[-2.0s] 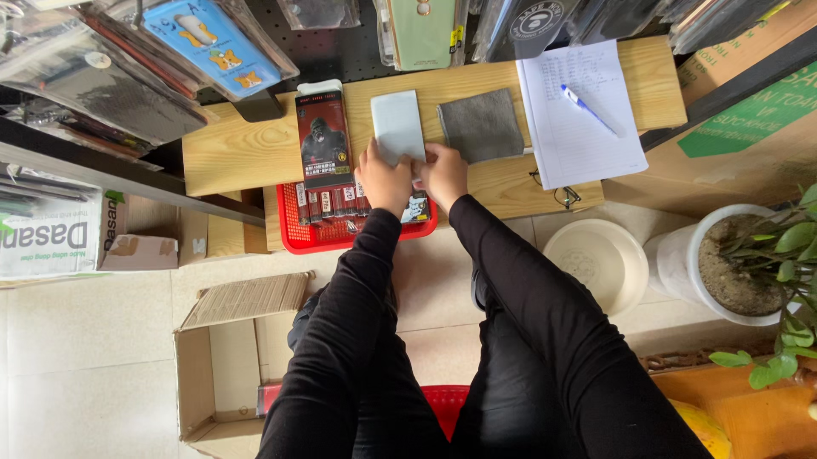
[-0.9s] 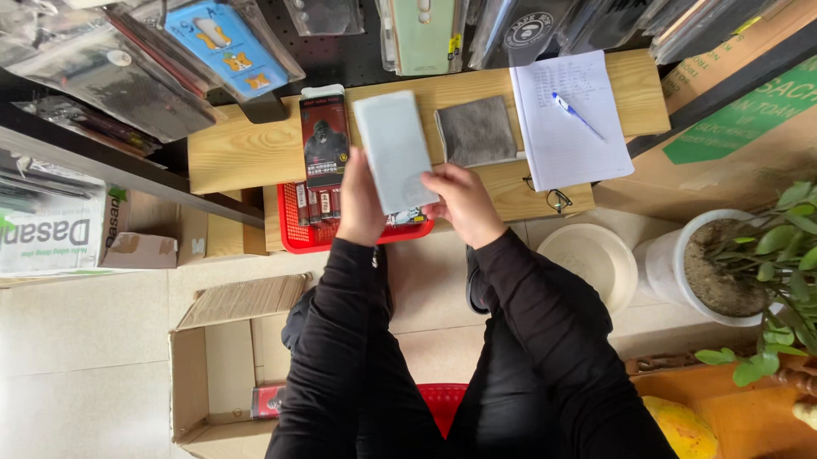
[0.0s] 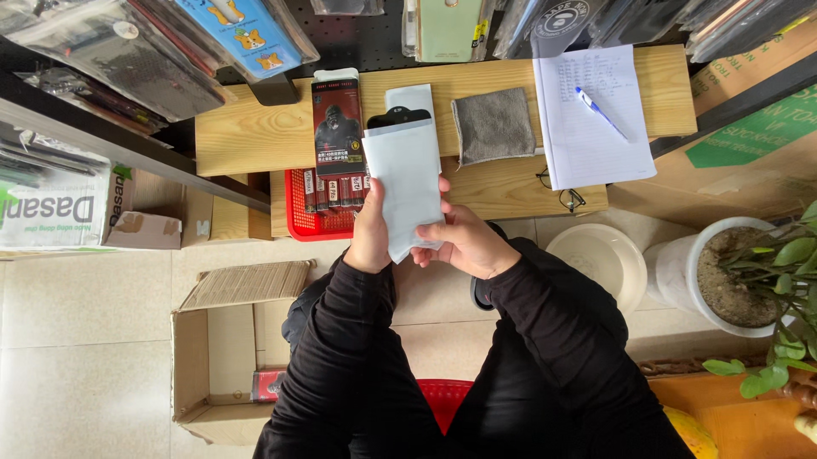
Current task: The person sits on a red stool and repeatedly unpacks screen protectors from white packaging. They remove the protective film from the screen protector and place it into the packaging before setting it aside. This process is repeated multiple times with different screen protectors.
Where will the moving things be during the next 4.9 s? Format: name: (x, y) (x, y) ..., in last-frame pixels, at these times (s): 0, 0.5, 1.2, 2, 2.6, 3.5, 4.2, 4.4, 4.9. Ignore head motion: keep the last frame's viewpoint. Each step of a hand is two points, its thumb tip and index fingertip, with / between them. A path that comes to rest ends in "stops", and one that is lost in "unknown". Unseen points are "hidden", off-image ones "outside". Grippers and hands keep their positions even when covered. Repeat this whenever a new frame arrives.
white paper sleeve: (405, 189) (448, 240) (473, 256) (478, 266) (480, 265) (479, 266) (438, 294) (432, 292) (396, 270)
black screen protector with eagle logo: (398, 119) (469, 173) (499, 171) (561, 163) (526, 171) (560, 162) (446, 227) (438, 220) (404, 196)
left hand: (370, 183)/(445, 183) (430, 214)/(483, 240) (456, 230)/(515, 260) (466, 264)/(517, 255) (467, 264)/(521, 253) (471, 251)/(521, 261) (417, 207)/(480, 215) (407, 203)/(464, 204) (367, 187)/(420, 171)
right hand: (412, 233)/(411, 233) (491, 167)/(484, 171) (532, 143)/(482, 133) (652, 117)/(609, 104) (585, 115)/(529, 124) (644, 113)/(595, 101) (509, 168)/(471, 134) (470, 210)/(454, 151) (416, 284)/(386, 239)

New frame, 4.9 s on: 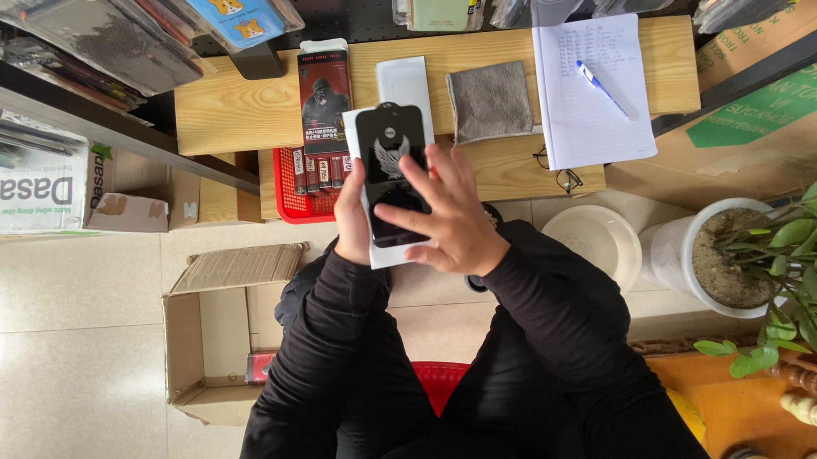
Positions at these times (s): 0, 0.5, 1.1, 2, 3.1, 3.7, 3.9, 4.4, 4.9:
white paper sleeve: (387, 252) (386, 255) (413, 263) (411, 274) (401, 258) (408, 273) (409, 274) (413, 272) (412, 265)
black screen protector with eagle logo: (394, 175) (391, 175) (419, 187) (434, 203) (408, 181) (434, 206) (437, 208) (435, 208) (424, 191)
left hand: (355, 164)/(411, 147) (349, 162)/(403, 149) (393, 174)/(436, 174) (403, 177)/(443, 178) (374, 151)/(435, 149) (416, 189)/(457, 212) (421, 190)/(462, 209) (423, 189)/(458, 172) (391, 183)/(447, 179)
right hand: (407, 267)/(375, 220) (408, 272)/(375, 225) (450, 218)/(433, 146) (461, 204)/(433, 145) (410, 254)/(376, 212) (455, 212)/(428, 155) (463, 204)/(442, 143) (449, 204)/(439, 140) (469, 189)/(463, 121)

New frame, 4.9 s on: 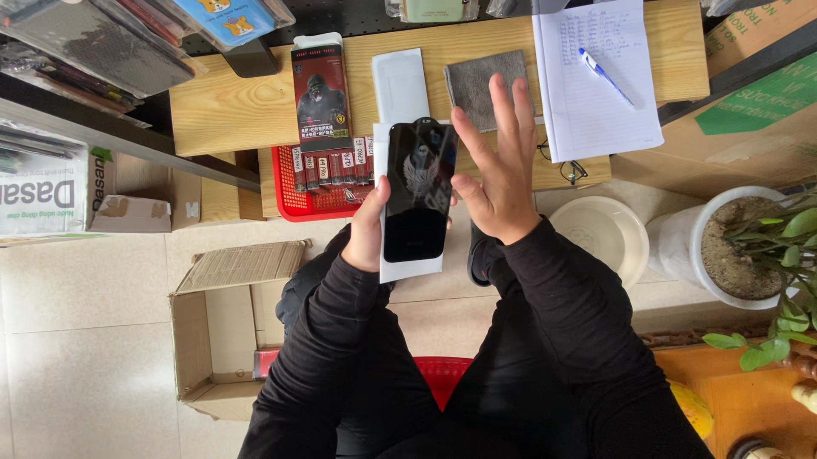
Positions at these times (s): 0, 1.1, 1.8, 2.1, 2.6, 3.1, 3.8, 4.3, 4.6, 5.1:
white paper sleeve: (408, 266) (368, 230) (367, 219) (373, 223) (372, 222) (374, 231) (394, 180) (428, 204) (426, 203) (403, 176)
black screen protector with eagle logo: (419, 190) (342, 151) (360, 156) (343, 155) (342, 156) (363, 160) (419, 179) (446, 197) (448, 186) (481, 175)
left hand: (385, 183)/(443, 177) (297, 147)/(361, 119) (318, 156)/(377, 128) (295, 154)/(360, 123) (300, 156)/(360, 130) (326, 166)/(380, 139) (412, 188)/(407, 139) (466, 239)/(435, 137) (470, 237)/(433, 142) (430, 187)/(405, 134)
right hand: (463, 188)/(457, 118) (413, 254)/(388, 192) (399, 279)/(367, 226) (421, 256)/(390, 203) (425, 258)/(398, 197) (412, 282)/(378, 232) (442, 248)/(403, 200) (483, 200)/(450, 143) (457, 184)/(466, 115) (526, 131)/(477, 101)

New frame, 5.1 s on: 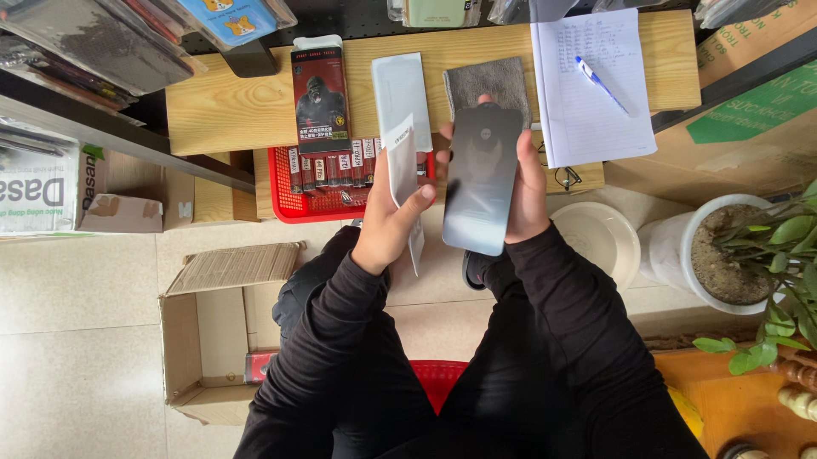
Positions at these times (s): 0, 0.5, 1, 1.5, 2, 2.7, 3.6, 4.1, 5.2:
white paper sleeve: (403, 179) (402, 183) (398, 179) (396, 177) (395, 176) (394, 175) (408, 258) (405, 260) (376, 253)
black screen protector with eagle logo: (481, 179) (475, 190) (468, 188) (464, 190) (465, 188) (463, 189) (423, 180) (418, 183) (383, 162)
left hand: (431, 189)/(406, 137) (422, 185)/(413, 152) (419, 174)/(397, 143) (416, 171)/(390, 142) (418, 170)/(394, 143) (419, 169)/(394, 143) (390, 181)/(442, 166) (378, 183)/(443, 174) (343, 163)/(401, 144)
right hand: (526, 136)/(478, 106) (524, 156)/(466, 120) (512, 153)/(463, 119) (505, 161)/(462, 125) (503, 143)/(458, 119) (498, 162)/(464, 123) (478, 160)/(454, 137) (475, 165)/(444, 159) (390, 292)/(357, 241)

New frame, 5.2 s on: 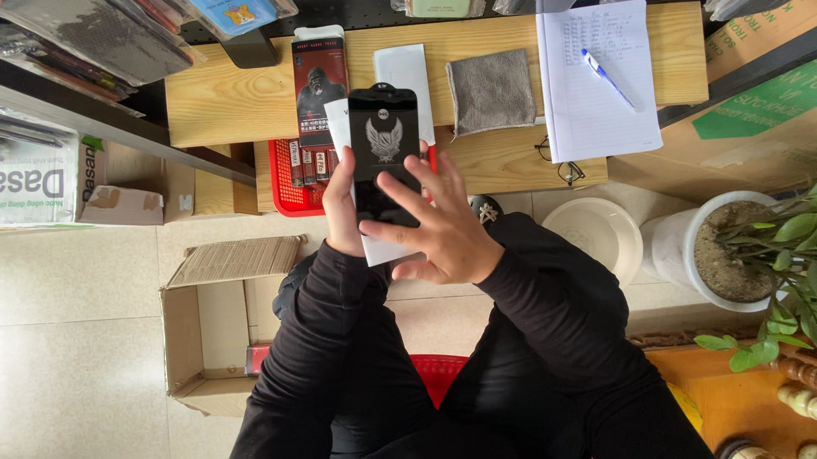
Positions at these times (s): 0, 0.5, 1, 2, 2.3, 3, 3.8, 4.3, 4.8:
white paper sleeve: (378, 247) (411, 263) (422, 272) (427, 189) (427, 188) (433, 193) (422, 206) (429, 204) (436, 214)
black screen protector with eagle logo: (386, 156) (426, 184) (467, 219) (514, 185) (511, 185) (508, 193) (503, 201) (514, 194) (518, 190)
left hand: (345, 156)/(404, 137) (402, 176)/(442, 174) (437, 200)/(466, 210) (419, 168)/(420, 184) (421, 174)/(421, 187) (434, 176)/(430, 179) (412, 169)/(415, 185) (432, 180)/(432, 186) (440, 190)/(442, 191)
right hand: (392, 287)/(358, 235) (446, 215)/(417, 158) (508, 190)/(450, 139) (562, 155)/(483, 127) (565, 149)/(472, 133) (564, 158)/(469, 138) (563, 160)/(456, 149) (584, 147)/(469, 137) (588, 149)/(472, 135)

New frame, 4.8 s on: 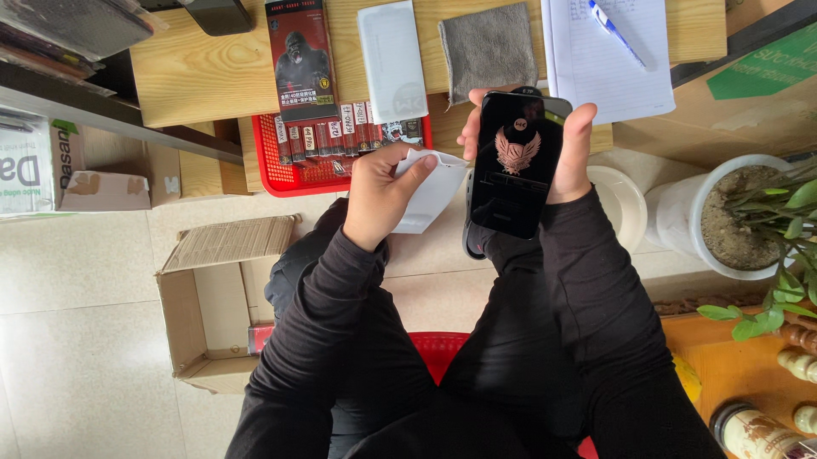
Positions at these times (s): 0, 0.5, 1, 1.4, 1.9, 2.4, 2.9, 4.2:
white paper sleeve: (429, 191) (440, 229) (454, 241) (458, 238) (441, 219) (419, 208) (428, 193) (403, 158)
black screen protector with eagle logo: (517, 163) (544, 139) (516, 142) (512, 131) (450, 140) hidden hidden hidden
left hand: (433, 165)/(434, 166) (464, 206)/(462, 212) (480, 221)/(491, 215) (475, 209)/(484, 205) (450, 169)/(452, 168) (425, 152)/(427, 155) (444, 168)/(439, 158) (381, 126)/(383, 148)
right hand: (595, 114)/(465, 102) (646, 81)/(513, 65) (604, 83)/(491, 56) (606, 74)/(514, 40) (490, 109)/(428, 112) (423, 183)/(418, 144) (439, 158)/(440, 127) (391, 187)/(389, 197)

